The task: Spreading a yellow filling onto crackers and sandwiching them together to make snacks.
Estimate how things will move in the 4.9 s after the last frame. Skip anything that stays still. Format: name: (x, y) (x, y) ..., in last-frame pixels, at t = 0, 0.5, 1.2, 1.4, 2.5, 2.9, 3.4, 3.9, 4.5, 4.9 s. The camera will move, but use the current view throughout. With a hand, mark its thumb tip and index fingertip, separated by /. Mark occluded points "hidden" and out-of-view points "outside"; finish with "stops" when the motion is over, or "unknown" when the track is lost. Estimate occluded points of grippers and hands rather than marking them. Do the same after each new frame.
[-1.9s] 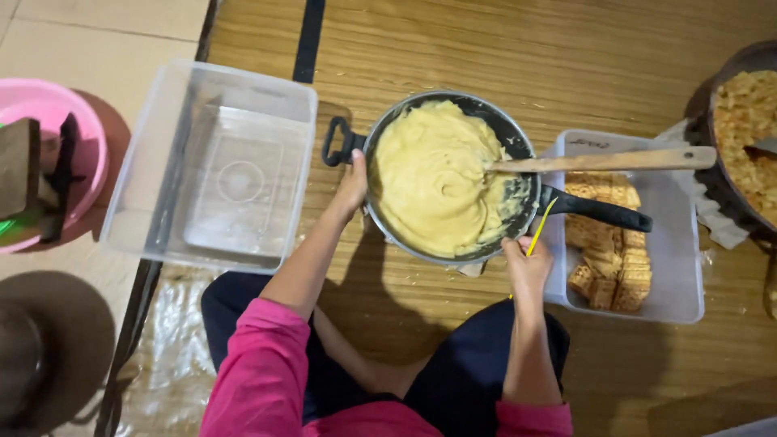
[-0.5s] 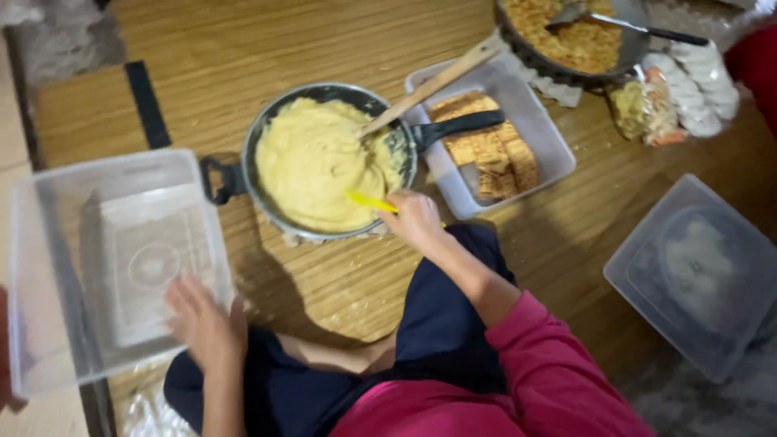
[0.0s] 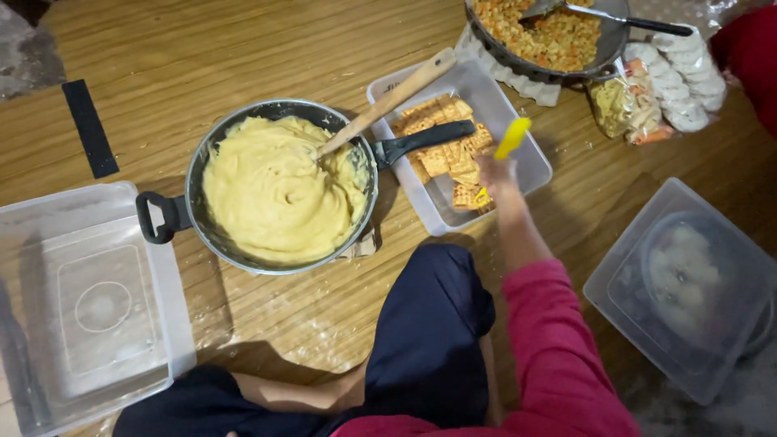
yellow silicone spatula: (504, 152) (478, 147) (493, 250) (404, 270) (343, 254) (337, 275) (404, 227) (416, 159) (413, 177) (406, 239)
black pan of yellow filling: (282, 186) (282, 186) (282, 186) (282, 186) (282, 186) (282, 186) (282, 186) (278, 200) (273, 221) (266, 232)
square golden cracker: hidden hidden (456, 236) (361, 270) (289, 273) (284, 304) (135, 248) (153, 207) (154, 231) (162, 278)
right hand: (481, 157)/(485, 157) (458, 165)/(475, 158) (473, 238)/(476, 240) (373, 271)/(379, 264) (313, 274)/(315, 255) (313, 294)/(308, 270) (395, 220)/(386, 218) (401, 150)/(398, 164) (396, 170)/(394, 193) (395, 255)/(410, 240)

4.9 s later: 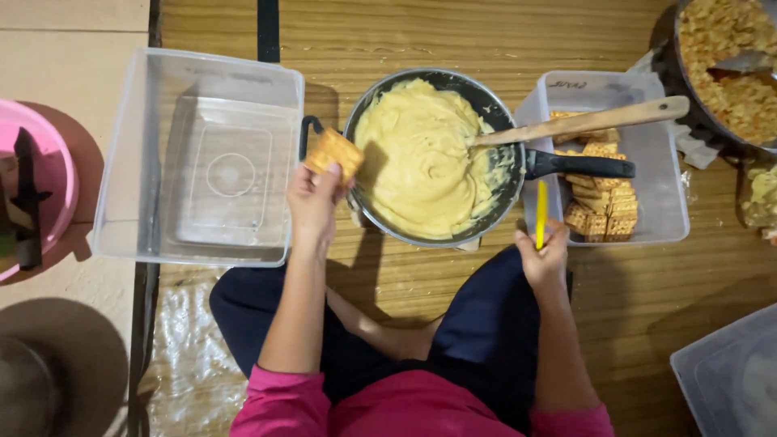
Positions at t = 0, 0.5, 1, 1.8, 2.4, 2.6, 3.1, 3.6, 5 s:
yellow silicone spatula: (540, 221) (472, 206) (479, 185) (447, 191) (430, 195) (420, 195) (401, 171) (472, 150) (492, 172)
square golden cracker: (333, 157) (336, 199) (329, 201) (330, 200) (328, 201) (327, 201) (324, 197) (389, 163) (411, 163)
left hand: (332, 166)/(322, 158) (333, 199)/(327, 195) (325, 198)/(323, 194) (325, 201)/(321, 193) (322, 203)/(318, 193) (321, 203)/(317, 194) (318, 206)/(313, 194) (386, 180)/(381, 156) (405, 181)/(405, 147)
right hand: (523, 231)/(542, 223) (475, 211)/(481, 192) (484, 194)/(488, 192) (443, 191)/(456, 193) (422, 197)/(430, 196) (415, 198)/(423, 200) (404, 172)/(406, 190) (473, 161)/(473, 175) (503, 179)/(500, 173)

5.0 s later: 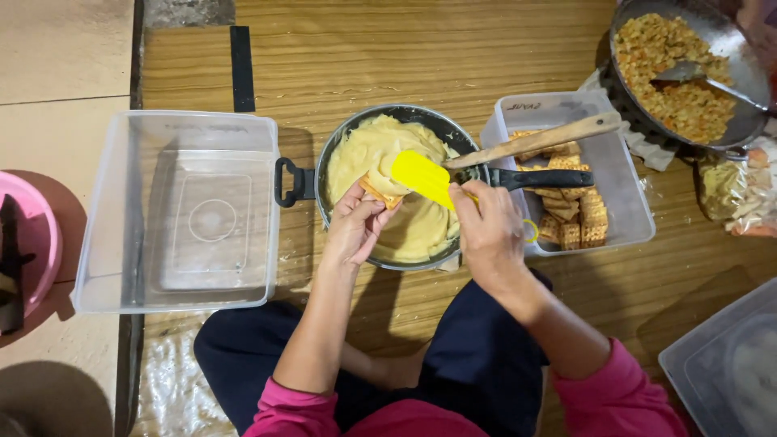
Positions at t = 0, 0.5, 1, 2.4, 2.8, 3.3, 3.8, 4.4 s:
yellow silicone spatula: (444, 189) (445, 194) (457, 189) (440, 208) (454, 199) (455, 194) (440, 214) (419, 227)
square golden cracker: (382, 191) (375, 201) (370, 205) (372, 184) (370, 185) (386, 193) (375, 182) (396, 228)
left hand: (378, 207)/(375, 176) (364, 223)/(362, 185) (356, 225)/(361, 193) (363, 200)/(361, 167) (359, 205)/(361, 171) (370, 208)/(382, 172) (357, 201)/(369, 166) (384, 251)/(387, 217)
right hand: (453, 195)/(452, 190) (458, 211)/(452, 202) (467, 186)/(459, 185) (451, 197)/(450, 203) (470, 196)/(464, 194) (479, 195)/(468, 192) (457, 220)/(446, 212) (581, 193)/(577, 199)

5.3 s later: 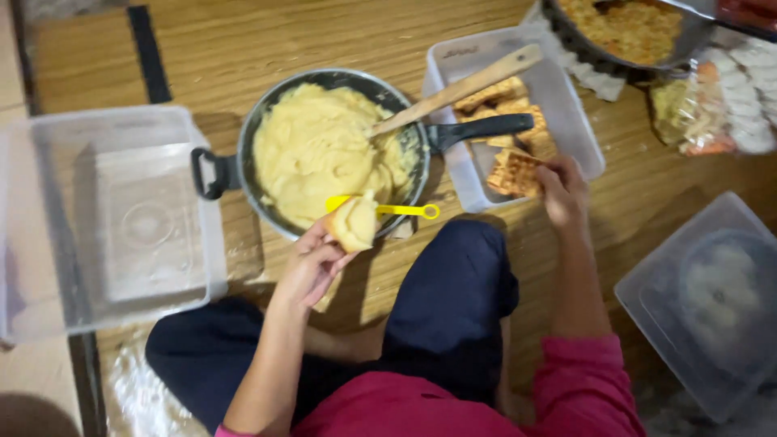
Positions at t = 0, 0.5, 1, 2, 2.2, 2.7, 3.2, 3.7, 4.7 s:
yellow silicone spatula: (384, 209) (384, 209) (384, 209) (384, 209) (384, 209) (384, 209) (369, 214) (384, 219) (365, 227)
square golden cracker: (350, 226) (328, 246) (326, 237) (336, 250) (336, 249) (326, 240) (295, 223) (294, 219) (304, 223)
square golden cracker: (522, 174) (365, 242) (337, 249) (340, 257) (340, 256) (328, 247) (300, 229) (296, 224) (308, 228)
left hand: (338, 255)/(338, 216) (312, 254)/(331, 224) (345, 262)/(330, 232) (342, 263)/(333, 243) (342, 261)/(333, 242) (337, 248)/(325, 230) (315, 230)/(298, 219) (300, 215)/(293, 214) (313, 233)/(300, 210)
right hand: (539, 170)/(540, 168) (376, 223)/(378, 220) (349, 250)/(370, 215) (344, 268)/(348, 224) (349, 269)/(351, 229) (344, 256)/(341, 213) (374, 218)/(369, 208) (395, 241)/(384, 215) (348, 236)/(361, 228)

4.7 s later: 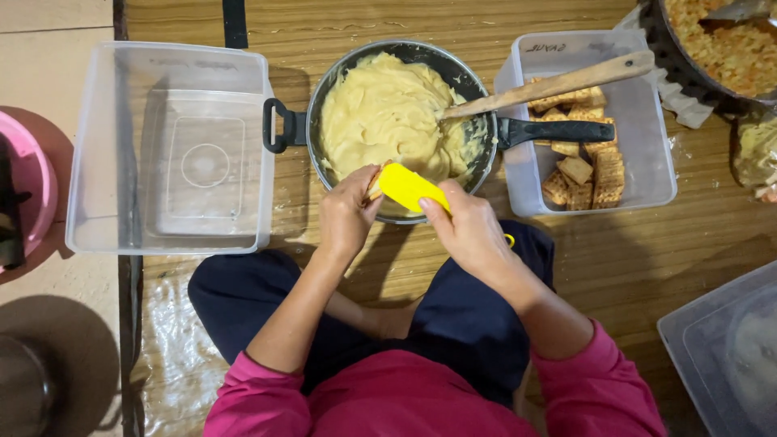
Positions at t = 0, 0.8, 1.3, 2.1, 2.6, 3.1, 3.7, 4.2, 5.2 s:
yellow silicone spatula: (429, 199) (449, 186) (451, 179) (439, 185) (447, 184) (480, 185) (454, 183) (438, 189) (515, 180)
square golden cracker: (381, 188) (388, 199) (389, 192) (388, 195) (392, 193) (366, 180) (388, 190) (381, 197) (379, 192)
left hand: (384, 194)/(378, 169) (394, 199)/(387, 182) (408, 203)/(392, 179) (401, 194)/(389, 174) (401, 194)/(390, 176) (385, 179)/(364, 164) (399, 196)/(381, 178) (396, 198)/(380, 179) (397, 193)/(374, 169)
right hand: (424, 203)/(436, 198) (439, 192)/(452, 192) (441, 184)/(450, 190) (431, 189)/(441, 194) (440, 188)/(452, 194) (475, 188)/(488, 193) (444, 187)/(457, 189) (428, 192)/(441, 199) (505, 182)/(520, 184)

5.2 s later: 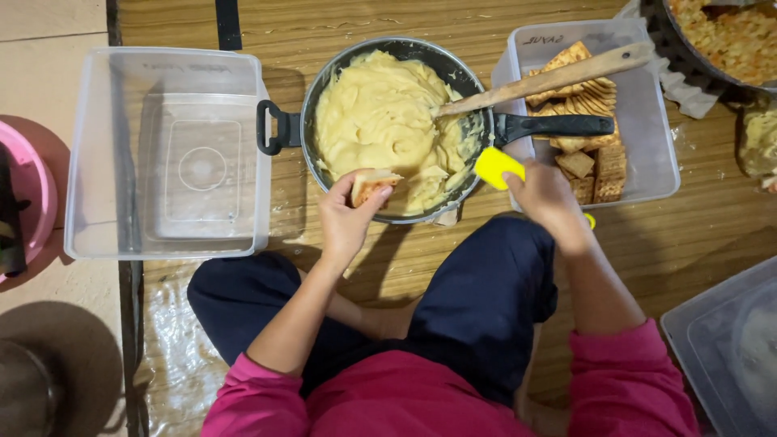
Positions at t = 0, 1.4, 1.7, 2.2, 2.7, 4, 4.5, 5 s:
yellow silicone spatula: (512, 176) (514, 183) (444, 189) (435, 194) (478, 175) (480, 175) (450, 188) (445, 187)
square golden cracker: (374, 183) (381, 191) (383, 190) (382, 197) (390, 191) (372, 185) (383, 189) (386, 194)
square golden cracker: (375, 192) (380, 199) (387, 197) (385, 204) (394, 199) (376, 191) (387, 196) (390, 201)
left hand: (393, 193)/(369, 169) (392, 201)/(367, 168) (403, 204)/(389, 183) (401, 204)/(389, 185) (404, 197)/(387, 182) (391, 192)/(369, 180) (399, 202)/(388, 181) (398, 203)/(389, 187)
right hand: (504, 178)/(519, 180) (510, 183)/(526, 196) (436, 191)/(450, 193) (427, 195)/(443, 205) (472, 175)/(488, 184) (475, 177)/(490, 185) (444, 193)/(459, 194) (439, 190)/(457, 195)

